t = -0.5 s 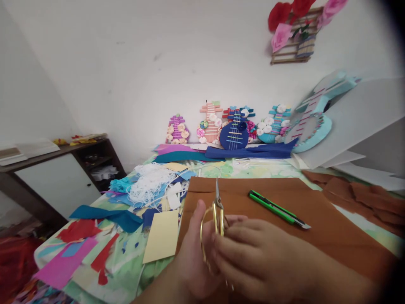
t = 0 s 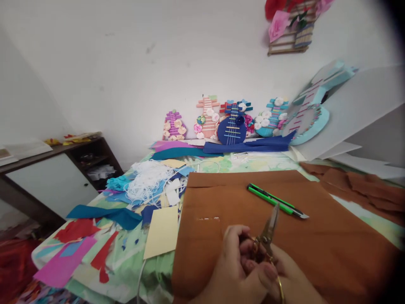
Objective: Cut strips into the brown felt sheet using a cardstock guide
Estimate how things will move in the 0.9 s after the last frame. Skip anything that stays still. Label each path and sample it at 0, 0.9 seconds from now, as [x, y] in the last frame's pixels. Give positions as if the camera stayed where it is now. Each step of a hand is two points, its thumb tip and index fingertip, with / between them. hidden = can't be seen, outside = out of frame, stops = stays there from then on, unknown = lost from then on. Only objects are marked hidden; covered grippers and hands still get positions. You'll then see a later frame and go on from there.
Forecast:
gold-handled scissors: [265, 245] [234, 210]
left hand: [273, 276]/[253, 237] [218, 275]/[222, 275]
right hand: [246, 264]/[238, 258] [226, 216]/[249, 223]

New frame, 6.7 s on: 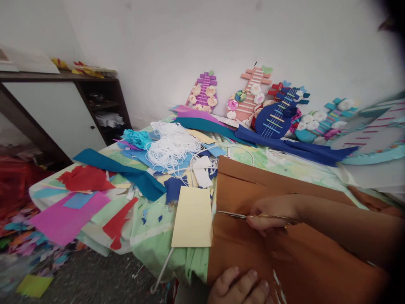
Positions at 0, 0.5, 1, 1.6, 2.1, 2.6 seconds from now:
gold-handled scissors: [256, 218] [275, 210] [342, 286] [305, 246] [291, 222] [282, 214]
right hand: [245, 223]/[268, 238] [263, 215]/[283, 229] [320, 288]/[309, 271] [311, 256]/[317, 252] [309, 231]/[310, 230] [297, 227]/[301, 221]

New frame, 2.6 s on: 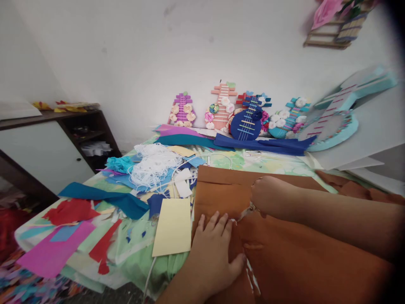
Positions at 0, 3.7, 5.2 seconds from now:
gold-handled scissors: [252, 207] hidden [279, 259]
small cut piece of brown felt: [218, 263] hidden outside
left hand: [246, 254]/[236, 221] [240, 222]/[226, 201] [245, 264]/[244, 275]

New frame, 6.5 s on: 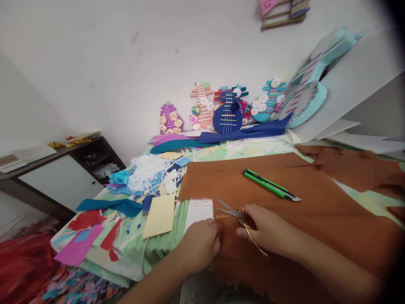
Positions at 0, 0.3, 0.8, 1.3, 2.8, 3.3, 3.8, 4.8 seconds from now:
gold-handled scissors: [243, 220] [243, 220] [245, 221] [245, 221] [245, 226] [244, 226] [256, 221] [246, 213]
left hand: [215, 237]/[217, 242] [216, 239]/[217, 246] [216, 243]/[222, 244] [217, 247]/[221, 253] [196, 251]/[199, 254] unknown
right hand: [239, 231]/[247, 226] [239, 231]/[247, 226] [241, 231]/[250, 227] [242, 232]/[249, 227] [243, 242]/[247, 232] [245, 241]/[247, 234] [256, 229]/[265, 232] [247, 231]/[250, 216]

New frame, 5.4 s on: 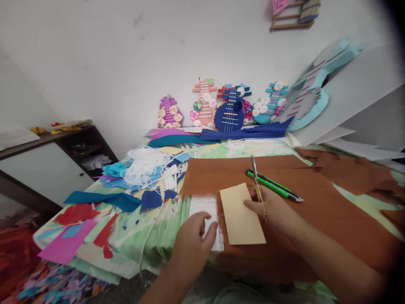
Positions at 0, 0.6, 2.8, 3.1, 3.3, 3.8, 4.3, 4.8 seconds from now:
gold-handled scissors: [259, 193] [236, 220] [228, 222] stops
pale yellow cardstock rectangle: [242, 215] [238, 226] [234, 226] [235, 225] [235, 225] [234, 225] stops
left hand: [217, 225]/[216, 223] [222, 276]/[223, 259] [236, 259]/[238, 272] [232, 263]/[237, 277] [238, 277]/[242, 291] [247, 279]/[251, 287] [234, 288]/[240, 296] [227, 283]/[228, 257]
right hand: [243, 203]/[249, 202] [237, 236]/[236, 216] [231, 236]/[235, 223] [231, 239]/[236, 222] [231, 237]/[236, 222] [231, 237]/[234, 220] [228, 235]/[231, 219] [229, 239]/[232, 219]

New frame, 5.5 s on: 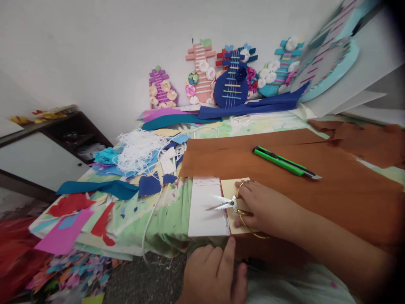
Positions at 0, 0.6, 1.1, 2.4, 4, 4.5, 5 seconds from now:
gold-handled scissors: [236, 205] [241, 199] [357, 150] [335, 166] stops
pale yellow cardstock rectangle: [239, 206] [247, 208] [250, 208] [247, 206] [244, 202] stops
left hand: [237, 262]/[235, 239] [238, 234]/[240, 228] [246, 226]/[250, 214] unknown
right hand: [236, 222]/[239, 201] [242, 213]/[245, 197] [334, 156]/[350, 167] [244, 187]/[245, 181] [239, 181]/[239, 179] stops

